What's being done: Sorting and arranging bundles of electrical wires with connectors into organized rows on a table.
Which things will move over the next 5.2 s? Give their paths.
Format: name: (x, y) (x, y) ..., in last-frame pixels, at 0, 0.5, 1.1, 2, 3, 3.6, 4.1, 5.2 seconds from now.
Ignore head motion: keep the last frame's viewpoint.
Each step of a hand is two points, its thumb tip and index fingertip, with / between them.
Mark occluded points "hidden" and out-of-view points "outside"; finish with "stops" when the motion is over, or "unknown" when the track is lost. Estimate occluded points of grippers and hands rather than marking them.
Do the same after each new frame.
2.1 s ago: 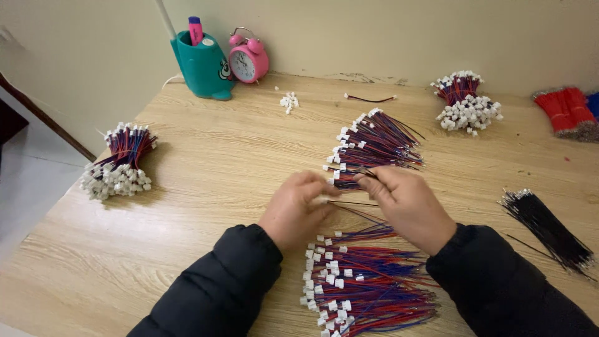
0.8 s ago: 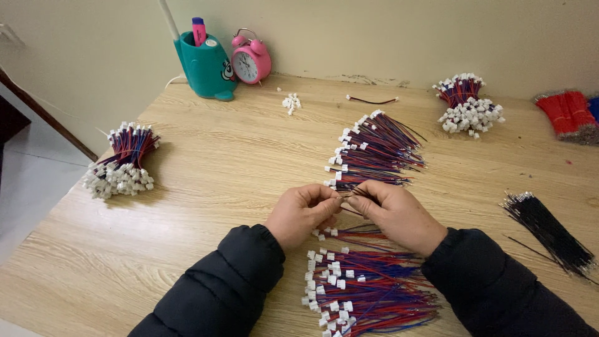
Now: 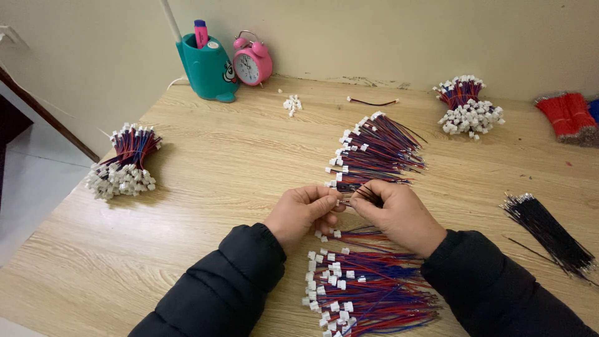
small bunch of black wires: (371, 197) (370, 196) (365, 200) (361, 195) (368, 186) (369, 178) (370, 190) (369, 194)
red and blue wire with white connector: hidden hidden hidden (359, 222) (360, 218) (360, 205) (353, 198) (352, 201)
left hand: (336, 198)/(341, 197) (335, 196)/(340, 196) (340, 197)/(343, 197) (328, 193)/(331, 190) (349, 225)/(345, 217) (346, 212)/(345, 201) (338, 199)/(341, 190) (338, 200)/(342, 193)
right hand: (354, 201)/(353, 202) (354, 199)/(353, 202) (351, 202)/(351, 205) (354, 199)/(350, 215) (358, 191)/(358, 198) (357, 184)/(353, 185) (360, 198)/(356, 198) (357, 194)/(356, 197)

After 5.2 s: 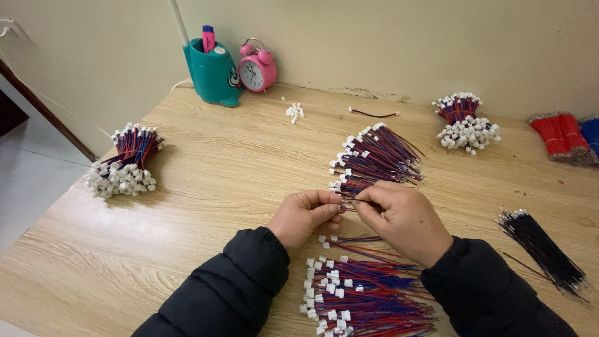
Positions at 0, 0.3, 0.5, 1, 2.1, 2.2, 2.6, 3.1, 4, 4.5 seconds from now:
right hand: (358, 203)/(356, 206) (357, 206)/(354, 208) (356, 207)/(355, 210) (357, 208)/(358, 212) (357, 210)/(360, 214) (358, 209)/(361, 213) (356, 208)/(362, 214) (356, 208)/(365, 215) (357, 211)/(362, 215) (354, 206)/(360, 214)

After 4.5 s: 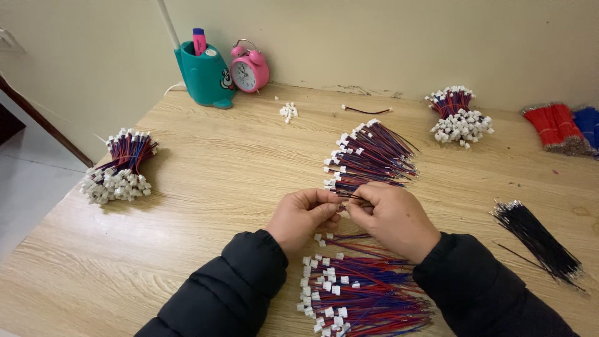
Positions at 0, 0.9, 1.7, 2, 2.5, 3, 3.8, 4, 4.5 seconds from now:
small bunch of black wires: (361, 199) (362, 181) (352, 209) (352, 209) (354, 205) (360, 201) stops
red and blue wire with white connector: (347, 209) (352, 196) hidden hidden hidden hidden hidden hidden hidden
red and blue wire with white connector: (348, 236) (348, 236) (353, 228) (354, 227) (352, 221) (347, 213) (346, 209) stops
red and blue wire with white connector: (356, 244) (356, 244) (357, 234) (357, 233) (356, 230) (353, 223) (357, 235) stops
red and blue wire with white connector: (358, 249) (358, 249) (361, 240) (361, 239) (359, 234) (355, 230) (359, 239) stops
left hand: (334, 206)/(339, 200) (337, 218)/(338, 199) (334, 210)/(334, 203) (334, 207)/(335, 205) (336, 210)/(337, 205) (329, 208)/(334, 197) (331, 203)/(334, 199) stops
right hand: (349, 204)/(355, 211) (357, 186)/(351, 182) (347, 204)/(344, 213) (344, 210)/(342, 214) (347, 208)/(342, 210) (350, 208)/(347, 208) (346, 209)/(345, 209) (346, 207)/(347, 208) (346, 204)/(347, 206)

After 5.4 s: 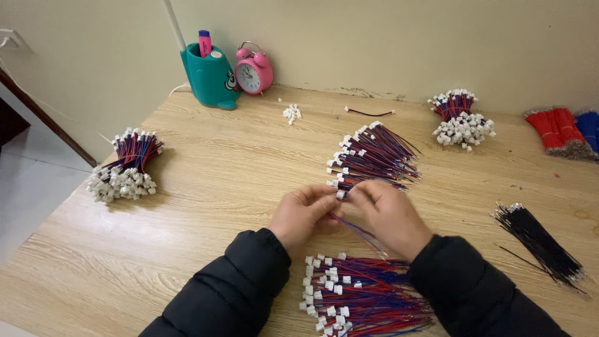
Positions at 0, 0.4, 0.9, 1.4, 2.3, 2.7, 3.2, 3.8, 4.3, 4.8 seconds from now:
small bunch of black wires: (363, 194) (354, 209) (359, 207) (362, 200) (362, 204) (363, 204) (364, 203) hidden hidden hidden
red and blue wire with white connector: (357, 228) (346, 216) (350, 216) (353, 215) (350, 211) (351, 211) (352, 211) (352, 212) (357, 196) (351, 197)
red and blue wire with white connector: (359, 235) (348, 224) (352, 229) (355, 237) (354, 225) (355, 225) (356, 225) (354, 225) (357, 229) (359, 241)
left hand: (335, 198)/(336, 192) (332, 195)/(329, 186) (330, 197)/(337, 196) (332, 200)/(338, 197) (335, 210)/(339, 200) (336, 211)/(340, 200) (336, 211)/(339, 200) (339, 213)/(342, 201) (336, 207)/(336, 191) (345, 224)/(342, 215)
right hand: (355, 193)/(350, 196) (339, 212)/(340, 215) (349, 213)/(350, 220) (354, 200)/(345, 202) (353, 207)/(351, 209) (352, 208)/(351, 209) (351, 209)/(352, 209) (351, 212)/(353, 215) (355, 199)/(351, 195) (355, 210)/(352, 208)

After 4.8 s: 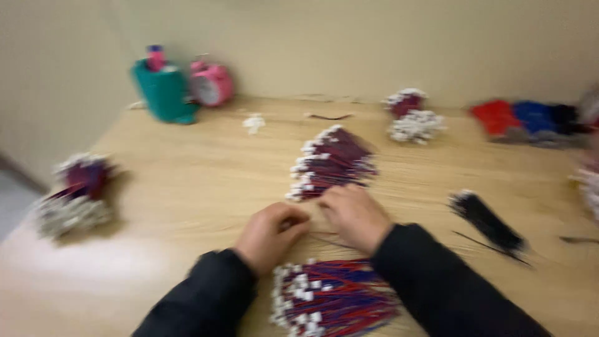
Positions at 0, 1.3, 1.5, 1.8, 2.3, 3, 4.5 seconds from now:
red and blue wire with white connector: (316, 198) (329, 199) stops
red and blue wire with white connector: (328, 241) (328, 221) stops
thicker bunch of black wires: hidden (462, 227) (462, 228) (461, 241) (467, 244) (457, 230) (512, 194)
right hand: (322, 211)/(318, 209) (454, 242)/(468, 219) (452, 247)/(469, 222) (465, 241)/(473, 229) (475, 230)/(471, 225) (459, 238)/(463, 238) (504, 194)/(503, 188)

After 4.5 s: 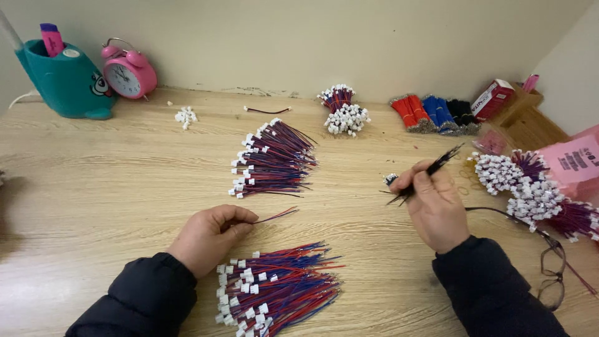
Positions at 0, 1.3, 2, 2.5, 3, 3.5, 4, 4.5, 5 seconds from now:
red and blue wire with white connector: (271, 218) (271, 218) (272, 218) (263, 217) (249, 213) (254, 208) (265, 210) stops
thicker bunch of black wires: (424, 175) (354, 189) (361, 183) (284, 211) (278, 187) (286, 187) (283, 194) stops
left hand: (250, 228)/(256, 222) (248, 229)/(255, 220) (251, 226)/(256, 222) (260, 196)/(267, 177) (220, 210)/(218, 200) (224, 204)/(223, 200) (252, 211)/(254, 204) (252, 208)/(254, 208) (243, 200)/(252, 198)
right hand: (418, 176)/(417, 171) (351, 183)/(344, 184) (356, 180)/(348, 181) (278, 219)/(270, 217) (275, 190)/(271, 194) (272, 193)/(270, 195) (272, 200)/(272, 203) (261, 200)/(259, 204) (266, 201)/(263, 202)

